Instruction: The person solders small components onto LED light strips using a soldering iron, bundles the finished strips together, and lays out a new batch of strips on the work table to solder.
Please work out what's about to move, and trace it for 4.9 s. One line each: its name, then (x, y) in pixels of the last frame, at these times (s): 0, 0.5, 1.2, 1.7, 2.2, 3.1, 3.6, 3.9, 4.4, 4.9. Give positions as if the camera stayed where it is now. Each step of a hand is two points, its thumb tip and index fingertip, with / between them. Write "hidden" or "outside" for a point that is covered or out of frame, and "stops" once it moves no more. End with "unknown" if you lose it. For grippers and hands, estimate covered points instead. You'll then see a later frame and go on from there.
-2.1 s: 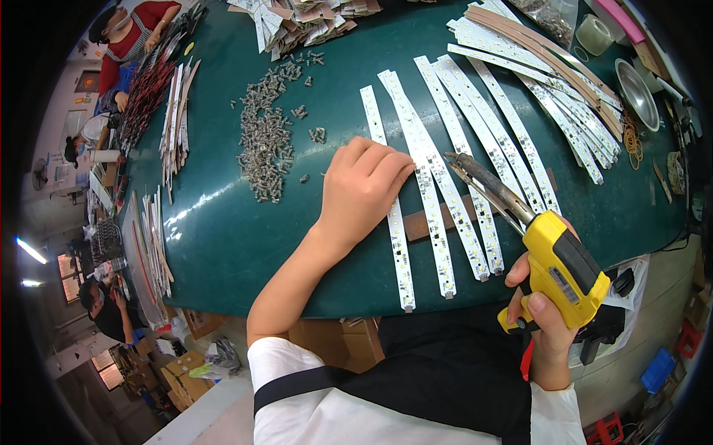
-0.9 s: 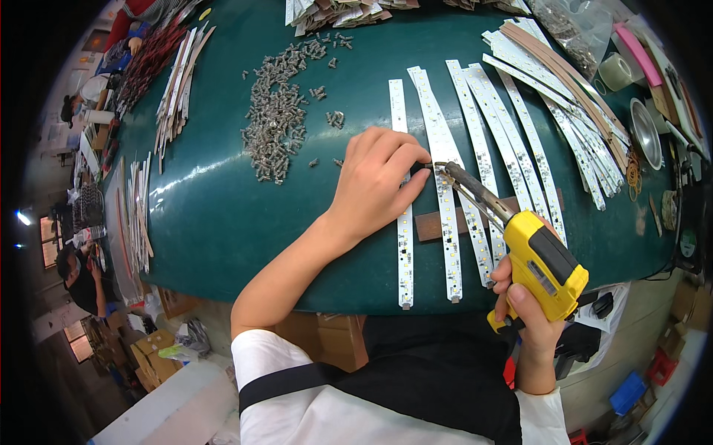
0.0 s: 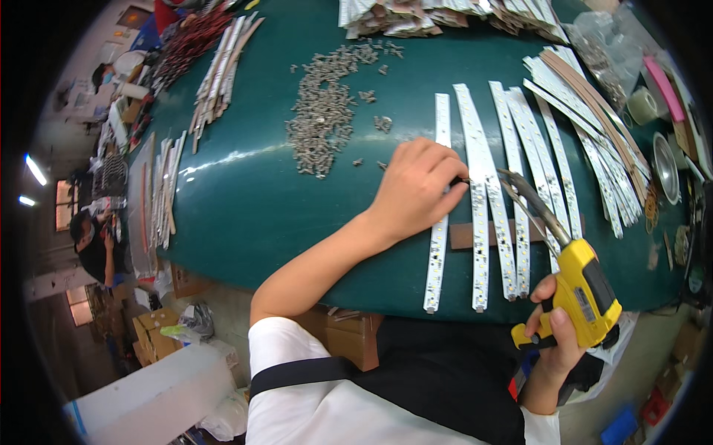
yellow soldering gun: (579, 273) (590, 272) (586, 280) (589, 283) (588, 282) (597, 288) (597, 287) (595, 286) (594, 285) (564, 259)
white LED strip: (479, 200) (479, 200) (479, 200) (479, 200) (479, 200) (473, 210) (460, 209) stops
small gray capacitor: hidden hidden hidden hidden (322, 93) (417, 138) (472, 172) stops
left hand: (460, 185)/(464, 175) (346, 135)/(349, 127) (346, 107)/(345, 99) (326, 90)/(325, 87) (323, 92)/(328, 87) (472, 195)/(481, 187) (469, 176)/(475, 165) (469, 177)/(475, 166) (469, 180)/(476, 173) (464, 178)/(468, 163)
right hand: (557, 309)/(571, 254) (568, 308)/(580, 259) (563, 311)/(586, 256) (566, 314)/(588, 258) (567, 313)/(589, 259) (574, 315)/(594, 261) (576, 314)/(594, 263) (575, 314)/(594, 261) (572, 313)/(593, 258) (544, 292)/(562, 233)

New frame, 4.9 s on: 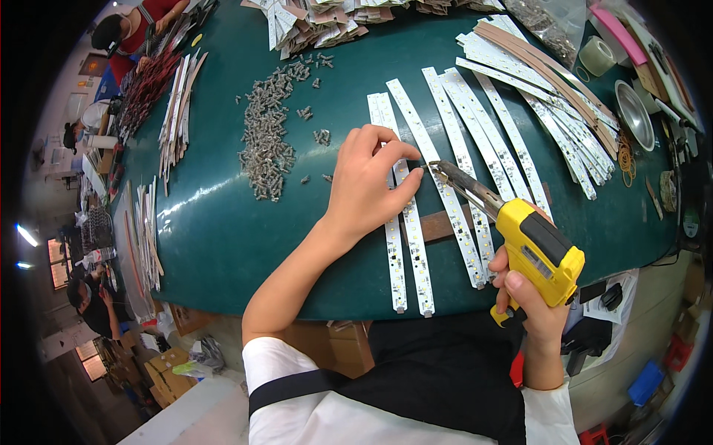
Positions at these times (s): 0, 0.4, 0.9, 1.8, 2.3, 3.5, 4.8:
yellow soldering gun: (528, 236) (525, 233) (531, 234) (591, 257) (591, 252) (592, 261) (586, 254)
white LED strip: (441, 181) (441, 181) (441, 181) (427, 193) (410, 202) stops
small gray capacitor: (423, 166) (423, 166) (423, 166) (401, 178) stops
small gray capacitor: hidden hidden hidden hidden hidden (419, 133) (445, 155)
left hand: (411, 173)/(411, 157) (413, 174)/(412, 164) (413, 172)/(411, 165) (431, 241)/(446, 216) (304, 128)/(307, 120) (419, 122)/(428, 136) (444, 156)/(448, 149)
right hand: (509, 274)/(522, 208) (507, 269)/(524, 205) (511, 269)/(529, 204) (569, 292)/(579, 237) (571, 289)/(579, 238) (571, 293)/(581, 239) (565, 285)/(581, 229)

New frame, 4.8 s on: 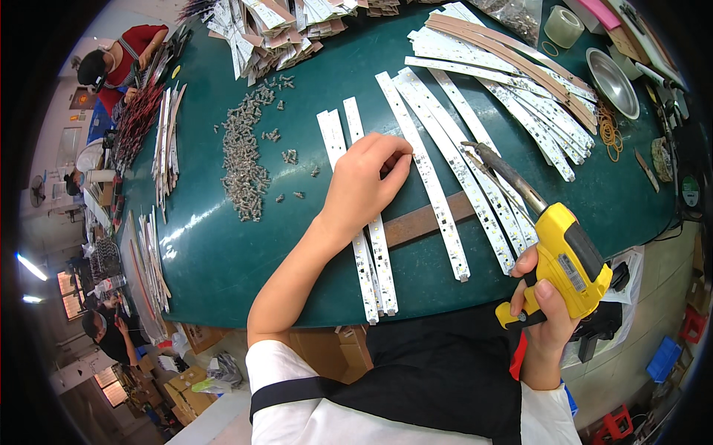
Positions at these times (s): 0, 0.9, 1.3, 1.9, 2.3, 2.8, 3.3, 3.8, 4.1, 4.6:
yellow soldering gun: (564, 243) (523, 222) (515, 218) (521, 221) (519, 222) (544, 226) (582, 241) (588, 237) (581, 239) (587, 247)
white LED strip: (427, 172) (427, 172) (427, 172) (427, 172) (427, 172) (427, 172) (400, 190) (390, 202) stops
small gray capacitor: (412, 156) (410, 155) (413, 157) (412, 156) (412, 155) (412, 155) (384, 176) (376, 184) stops
left hand: (406, 159)/(408, 151) (408, 164)/(406, 146) (407, 165)/(405, 153) (408, 162)/(406, 152) (407, 162)/(407, 151) (407, 162)/(405, 150) (411, 250)/(417, 215) (255, 174)/(256, 165) (257, 153)/(255, 145) (251, 155)/(253, 148)
right hand: (540, 279)/(558, 216) (505, 263)/(516, 194) (495, 257)/(505, 191) (496, 258)/(512, 190) (499, 258)/(514, 190) (521, 267)/(536, 196) (558, 280)/(577, 216) (568, 274)/(578, 221) (560, 280)/(572, 223) (563, 285)/(582, 222)

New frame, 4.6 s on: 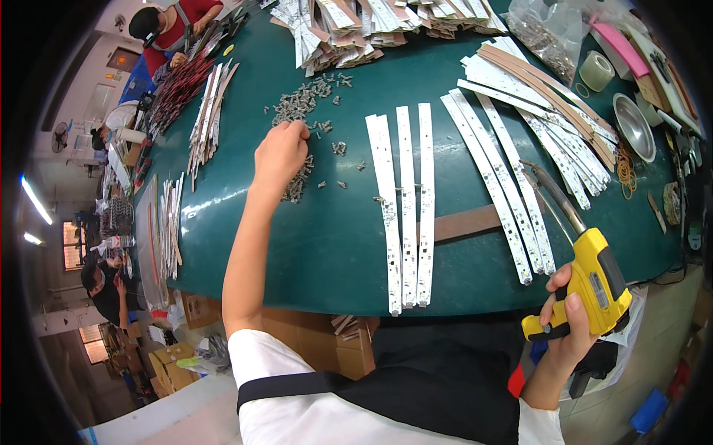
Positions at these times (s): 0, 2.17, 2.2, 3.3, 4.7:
yellow soldering gun: (595, 265) (598, 273) (597, 273) (565, 269) (692, 241)
left hand: (298, 141)/(300, 135) (457, 193)/(458, 185) (456, 194)/(457, 187) (457, 199)/(460, 192) (343, 127)/(344, 122)
right hand: (572, 296)/(593, 244) (578, 314)/(577, 260) (577, 313)/(576, 260) (546, 301)/(562, 240) (677, 265)/(685, 234)

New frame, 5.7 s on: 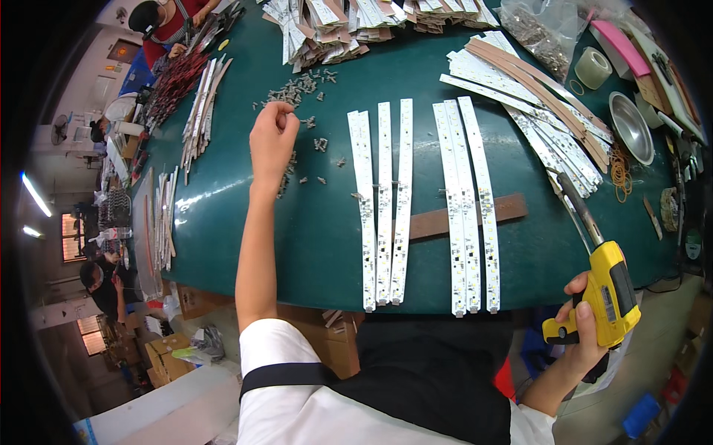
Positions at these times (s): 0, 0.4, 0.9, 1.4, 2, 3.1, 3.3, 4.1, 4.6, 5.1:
yellow soldering gun: (608, 277) (601, 278) (576, 283) (569, 282) (562, 283) (546, 279) (547, 279) (553, 279) (581, 279) (600, 270)
small gray capacitor: hidden (323, 116) (389, 146) (461, 186) (464, 199) stops
left hand: (292, 114)/(289, 111) (320, 117)/(323, 110) (443, 190)/(451, 184) (448, 190)/(455, 181) (446, 198)/(456, 195) (451, 199)/(454, 192) (452, 198)/(452, 193) (453, 197)/(454, 189) (454, 199)/(456, 187) (292, 130)/(295, 122)
right hand: (582, 304)/(603, 259) (575, 305)/(599, 256) (550, 309)/(580, 252) (542, 309)/(573, 247) (535, 308)/(569, 248) (522, 314)/(547, 251) (521, 313)/(546, 250) (527, 310)/(551, 251) (552, 310)/(578, 252) (576, 302)/(590, 256)

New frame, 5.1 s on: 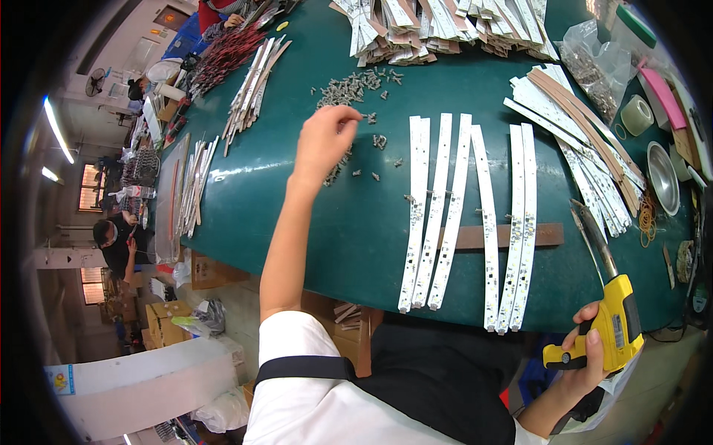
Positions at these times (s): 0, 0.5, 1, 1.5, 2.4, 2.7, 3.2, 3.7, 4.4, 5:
yellow soldering gun: (618, 305) (615, 312) (614, 321) (612, 321) (612, 321) (611, 320) (594, 316) (585, 303) (593, 304) (609, 311)
white LED strip: (517, 227) (517, 227) (517, 227) (517, 234) (496, 229) stops
small gray capacitor: hidden hidden (505, 183) (512, 193) (523, 210) stops
left hand: (352, 121)/(356, 114) (357, 112)/(358, 105) (500, 188)/(501, 181) (512, 209)/(514, 206) (514, 208)/(518, 204) stops
right hand: (594, 331)/(611, 291) (589, 337)/(612, 296) (590, 342)/(617, 298) (585, 340)/(612, 296) (587, 342)/(609, 301) (587, 342)/(608, 299) (572, 338)/(597, 288) (562, 329)/(590, 280) (569, 327)/(596, 279) (585, 332)/(611, 287)

